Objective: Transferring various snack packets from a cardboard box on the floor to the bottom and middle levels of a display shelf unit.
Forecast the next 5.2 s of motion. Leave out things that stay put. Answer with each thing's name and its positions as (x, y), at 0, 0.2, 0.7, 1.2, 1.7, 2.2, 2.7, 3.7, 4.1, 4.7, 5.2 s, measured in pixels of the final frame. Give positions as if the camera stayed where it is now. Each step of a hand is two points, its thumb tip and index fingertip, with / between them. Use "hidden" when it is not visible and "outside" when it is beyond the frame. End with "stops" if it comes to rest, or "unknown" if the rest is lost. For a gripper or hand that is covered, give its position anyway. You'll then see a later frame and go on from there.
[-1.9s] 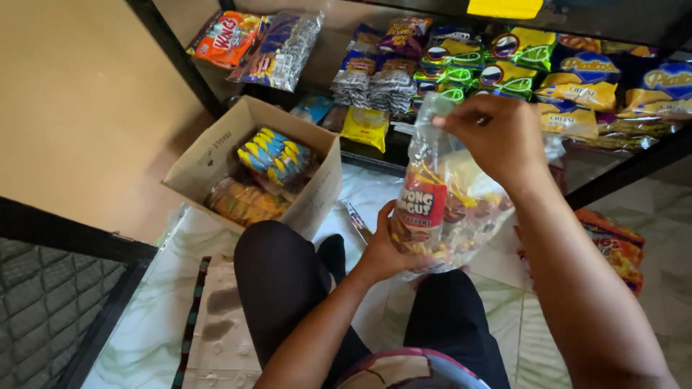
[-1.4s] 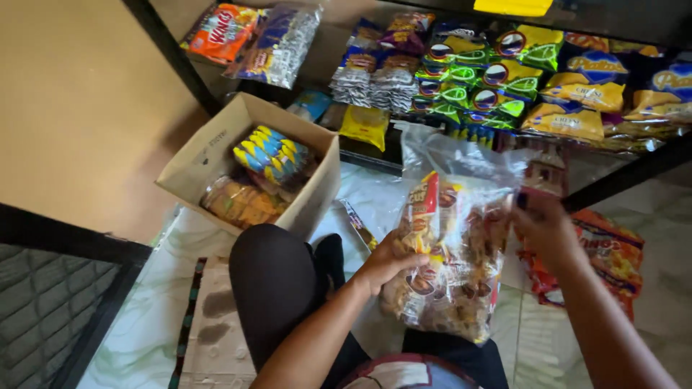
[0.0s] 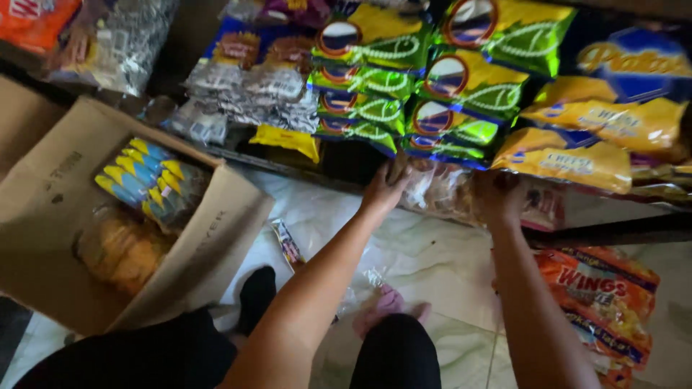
clear bag of cracker packets with red label: (443, 189) (448, 199) (442, 198) (475, 183) stops
blue and yellow snack multipack: (151, 182) (151, 182) (151, 182) (151, 182) (169, 204) (91, 206) (190, 306) outside outside outside outside
left hand: (413, 170)/(394, 160) (415, 164)/(393, 160) (406, 174)/(382, 174) (321, 207)/(325, 206) (179, 198)/(181, 200) (104, 215)/(117, 214) (212, 316)/(171, 220) outside/(234, 330) outside/(250, 330) outside/(272, 385) outside/(255, 373)
right hand: (499, 166)/(492, 155) (515, 166)/(504, 147) (481, 185)/(499, 175) (336, 208)/(338, 198) (198, 194)/(205, 174) (129, 226)/(127, 184) (197, 347)/(215, 261) outside/(316, 359) outside/(303, 357) outside/(326, 354) outside/(316, 354)

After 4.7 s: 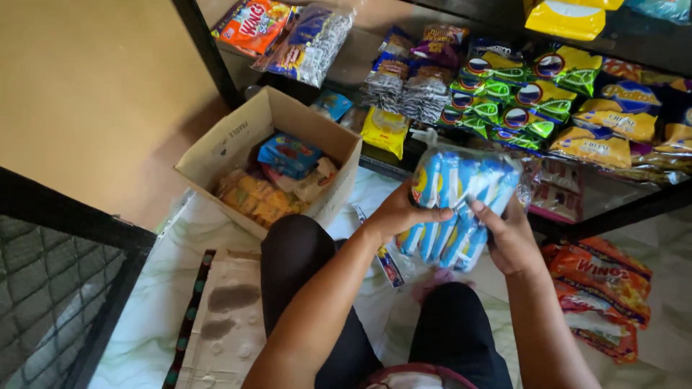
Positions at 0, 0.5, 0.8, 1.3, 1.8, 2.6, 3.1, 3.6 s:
blue and yellow snack multipack: (456, 207) (456, 209) (451, 203) (455, 206) (451, 211) (456, 211) (468, 200) (405, 104)
left hand: (450, 219)/(453, 196) (449, 209)/(450, 183) (445, 202)/(445, 179) (448, 202)/(449, 184) (454, 214)/(451, 189) (459, 214)/(459, 189) (456, 221)/(445, 182) (387, 115)/(371, 107)
right hand: (473, 207)/(483, 181) (474, 201)/(480, 178) (458, 213)/(459, 188) (484, 189)/(476, 174) (486, 179)/(490, 162) (490, 169)/(493, 156) (503, 154)/(503, 156) (432, 174)/(451, 106)

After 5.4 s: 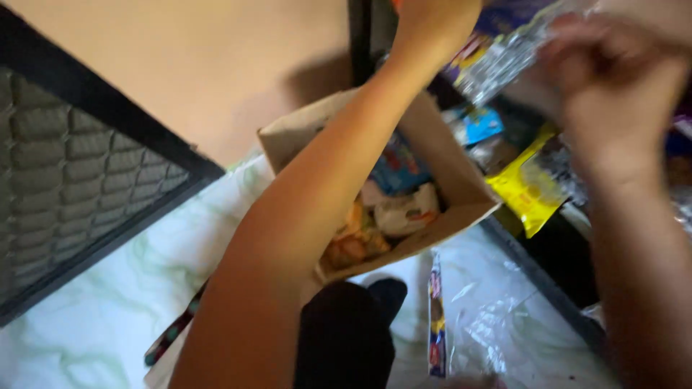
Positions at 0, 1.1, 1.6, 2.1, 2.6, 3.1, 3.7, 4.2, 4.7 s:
blue Combi wafer pack: (397, 168) (396, 168) (422, 158) outside outside outside outside outside hidden
right hand: (561, 60)/(553, 52) (402, 211)/(396, 187) (452, 199)/(468, 167) outside outside outside outside outside unknown

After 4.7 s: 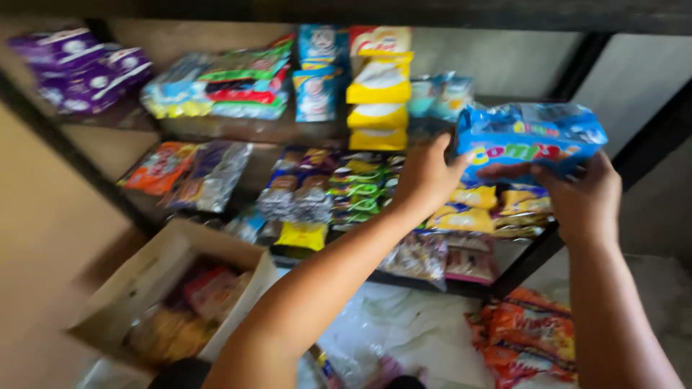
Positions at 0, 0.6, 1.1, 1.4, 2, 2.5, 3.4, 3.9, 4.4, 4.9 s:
blue Combi wafer pack: (528, 143) (542, 107) (532, 75) (532, 77) hidden hidden hidden hidden hidden hidden
clear bag of yellow Sweet Corn packets: (173, 333) (173, 333) (173, 333) (173, 333) (173, 333) (173, 333) (175, 296) (230, 252) (308, 271) (324, 256)
left hand: (473, 152)/(453, 135) (496, 125)/(475, 98) (499, 105)/(484, 81) (495, 105)/(480, 78) (429, 162)/(436, 147) (192, 266)/(193, 261) (167, 299)/(168, 300) (237, 258)/(238, 241) (298, 275)/(299, 252) (316, 293)/(307, 248)
right hand: (531, 168)/(554, 150) (560, 132)/(593, 121) (543, 102)/(562, 89) (546, 112)/(549, 94) (465, 137)/(461, 126) (233, 260)/(230, 257) (182, 297)/(177, 280) (261, 271)/(260, 245) (319, 277)/(317, 261) (338, 243)/(339, 233)

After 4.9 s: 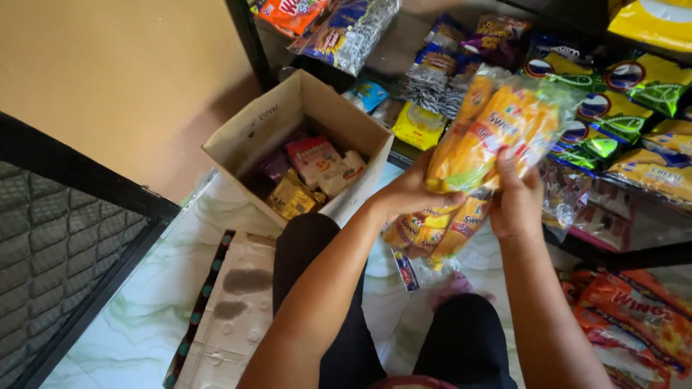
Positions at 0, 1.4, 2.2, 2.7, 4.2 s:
clear bag of yellow Sweet Corn packets: (481, 162) (376, 78) (345, 19) (365, 16) (365, 16)
red and pink Frootees pack: (315, 159) (315, 159) (315, 159) (315, 159) (314, 144)
left hand: (463, 200)/(454, 148) (371, 79)/(367, 78) (326, 50)/(307, 59) (314, 67)/(314, 81) (306, 149)/(287, 148)
right hand: (504, 153)/(500, 141) (400, 80)/(404, 68) (355, 26)/(367, 18) (366, 56)/(381, 48) (333, 146)/(329, 131)

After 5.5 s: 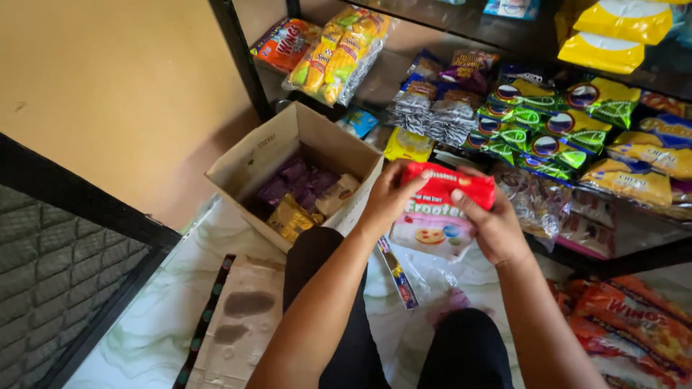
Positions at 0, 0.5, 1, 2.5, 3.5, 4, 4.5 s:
red and pink Frootees pack: (441, 211) (439, 212) (443, 217) outside hidden hidden hidden
left hand: (426, 175)/(424, 167) (420, 171)/(423, 168) (411, 166)/(422, 168) outside (658, 66)/(675, 56) (324, 158)/(326, 157) (333, 208)/(332, 206)
right hand: (457, 192)/(458, 174) (461, 191)/(459, 188) (482, 179)/(478, 183) outside outside (367, 157)/(362, 156) (330, 198)/(324, 192)

